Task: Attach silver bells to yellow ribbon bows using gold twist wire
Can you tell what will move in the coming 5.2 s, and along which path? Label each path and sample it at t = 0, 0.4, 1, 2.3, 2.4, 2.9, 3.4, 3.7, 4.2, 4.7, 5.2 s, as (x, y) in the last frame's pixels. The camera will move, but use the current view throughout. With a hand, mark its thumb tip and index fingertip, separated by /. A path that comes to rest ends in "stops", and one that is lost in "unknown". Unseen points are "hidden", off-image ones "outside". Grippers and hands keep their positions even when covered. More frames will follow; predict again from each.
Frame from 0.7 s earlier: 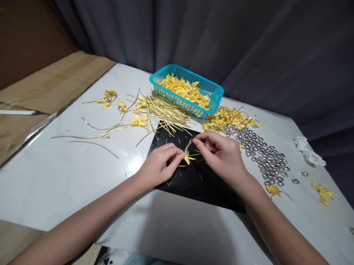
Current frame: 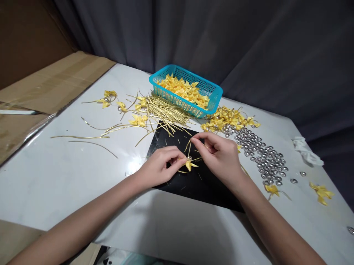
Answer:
yellow ribbon bow with silver bell: (189, 164) (189, 163) (183, 155) (187, 159) (189, 167) (189, 159) (182, 149) (180, 148) stops
needle with yellow thread: (189, 146) (190, 145) (187, 156) (193, 151) (191, 153) (189, 144) (187, 155) hidden hidden hidden hidden
left hand: (186, 160)/(185, 166) (185, 159)/(185, 166) (179, 151)/(179, 157) (184, 156)/(184, 162) (186, 163)/(187, 168) (184, 156)/(185, 161) (178, 147)/(179, 152) stops
right hand: (195, 141)/(194, 143) (196, 140)/(195, 143) (190, 167)/(193, 173) (197, 148)/(197, 151) (194, 150)/(193, 152) (194, 142)/(194, 144) (193, 161)/(193, 165) (181, 160)/(179, 162) (178, 159)/(182, 164) (177, 152)/(177, 161) (176, 152)/(176, 158)

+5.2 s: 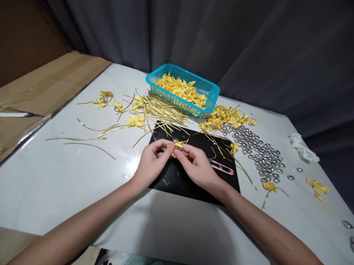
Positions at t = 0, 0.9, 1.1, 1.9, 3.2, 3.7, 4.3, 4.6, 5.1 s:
yellow ribbon bow with silver bell: (177, 146) (177, 147) (176, 147) (177, 146) (176, 156) (181, 154) (182, 152) (180, 157) (180, 154)
left hand: (177, 145)/(178, 149) (176, 144)/(176, 152) (174, 142)/(172, 153) (177, 145)/(177, 149) (180, 156)/(175, 162) (181, 154)/(178, 160) (179, 152)/(178, 157) (178, 157)/(176, 161) (176, 157)/(177, 160)
right hand: (174, 152)/(174, 158) (173, 152)/(172, 156) (173, 152)/(172, 158) (172, 149)/(167, 153) (177, 151)/(178, 149) (181, 144)/(180, 146) (190, 143)/(184, 148) (182, 148)/(179, 153) (217, 131)/(211, 138)

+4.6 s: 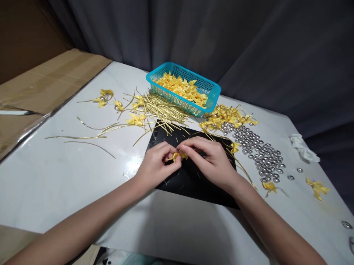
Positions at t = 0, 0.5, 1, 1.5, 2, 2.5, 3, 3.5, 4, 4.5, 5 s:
yellow ribbon bow with silver bell: (180, 156) (180, 153) (181, 151) (181, 148) (177, 148) (180, 150) (178, 147) stops
needle with yellow thread: hidden (196, 142) (196, 139) (187, 144) (203, 132) (191, 137) (181, 158) (182, 155) (181, 156) (185, 152) (183, 148)
left hand: (178, 156)/(176, 160) (176, 156)/(177, 159) (179, 149)/(178, 154) (179, 146)/(175, 153) (176, 147)/(172, 153) (178, 148)/(174, 155) (177, 147)/(171, 155) (175, 146)/(169, 153) (175, 146)/(169, 153) (175, 145)/(171, 152) (175, 145)/(168, 153)
right hand: (183, 147)/(179, 152) (218, 131)/(212, 137) (218, 121)/(216, 131) (190, 141)/(189, 145) (224, 117)/(223, 125) (192, 136)/(197, 145) (179, 155)/(178, 154) (184, 151)/(185, 154) (184, 148)/(182, 153) (194, 144)/(198, 157) (176, 156)/(176, 151)

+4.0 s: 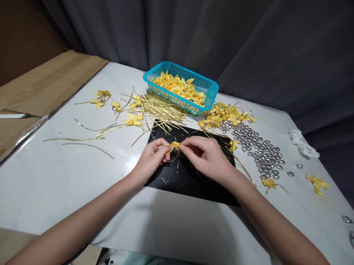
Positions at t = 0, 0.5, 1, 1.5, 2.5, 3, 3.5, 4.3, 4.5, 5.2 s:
yellow ribbon bow with silver bell: (174, 146) (175, 146) (174, 146) (171, 142) (177, 155) (178, 156) (177, 155) (179, 148) stops
needle with yellow thread: (179, 155) (182, 151) (181, 147) (183, 142) (227, 134) (285, 136) (222, 150) (181, 160) stops
left hand: (173, 145)/(167, 153) (173, 144)/(169, 152) (172, 144)/(166, 152) (169, 145)/(161, 152) (175, 156)/(172, 161) (175, 157)/(172, 162) (175, 155)/(172, 160) (178, 146)/(176, 154) (178, 147)/(175, 154) (174, 147)/(170, 154)
right hand: (182, 147)/(180, 152) (191, 143)/(195, 156) (174, 155)/(174, 151) (185, 144)/(186, 150) (267, 119)/(265, 133) outside/(325, 144) unknown

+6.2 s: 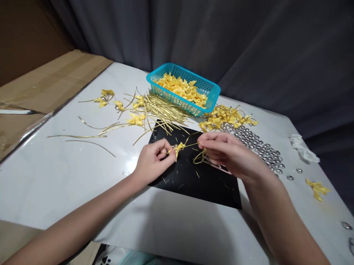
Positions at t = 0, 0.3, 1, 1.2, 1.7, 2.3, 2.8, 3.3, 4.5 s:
yellow ribbon bow with silver bell: (179, 149) (178, 149) (185, 154) (184, 155) (182, 151) (176, 164) (179, 150) (174, 140) (181, 169)
needle with yellow thread: (198, 151) (222, 140) (194, 144) (188, 146) (181, 161) (173, 179) (178, 166) (176, 162) (194, 146)
left hand: (172, 152)/(168, 158) (172, 152)/(168, 158) (183, 151)/(177, 162) (183, 151)/(178, 161) (176, 149)/(174, 149) (175, 149)/(176, 146) (180, 147)/(178, 142) (179, 143)/(175, 144) (191, 162)/(190, 150)
right hand: (198, 143)/(202, 149) (231, 133)/(237, 140) (199, 132)/(203, 136) (188, 148)/(189, 146) (181, 151)/(185, 154) (175, 151)/(177, 158) (183, 141)/(183, 147) (176, 144)/(179, 142) (196, 142)/(198, 145)

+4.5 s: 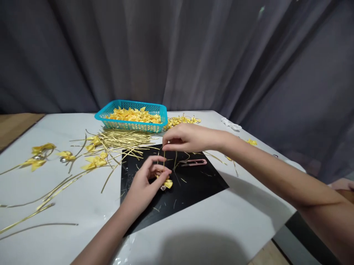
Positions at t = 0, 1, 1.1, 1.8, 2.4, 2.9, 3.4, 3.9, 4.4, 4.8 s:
needle with yellow thread: (165, 155) (166, 165) (164, 165) (163, 165) (166, 167) (168, 170) (167, 171) (167, 171) (171, 166) (178, 165)
pink thread snips: (192, 163) (190, 154) (187, 153) (182, 163) (179, 181) (181, 183) (180, 183) (180, 185) (180, 184) (181, 177)
left hand: (169, 170)/(164, 161) (172, 176)/(173, 161) (171, 176)/(172, 160) (169, 175)/(170, 158) (171, 182)/(173, 161) (170, 186)/(174, 163) (168, 186)/(174, 162) (168, 186)/(175, 162) (171, 187)/(180, 170) (175, 184)/(167, 166)
right hand: (164, 149)/(168, 152) (193, 155)/(193, 161) (190, 152)/(191, 160) (181, 171)/(188, 180) (178, 191)/(188, 196) (179, 194)/(189, 195) (179, 193)/(186, 194) (179, 194)/(184, 196) (178, 193)/(179, 197) (181, 182)/(187, 189)

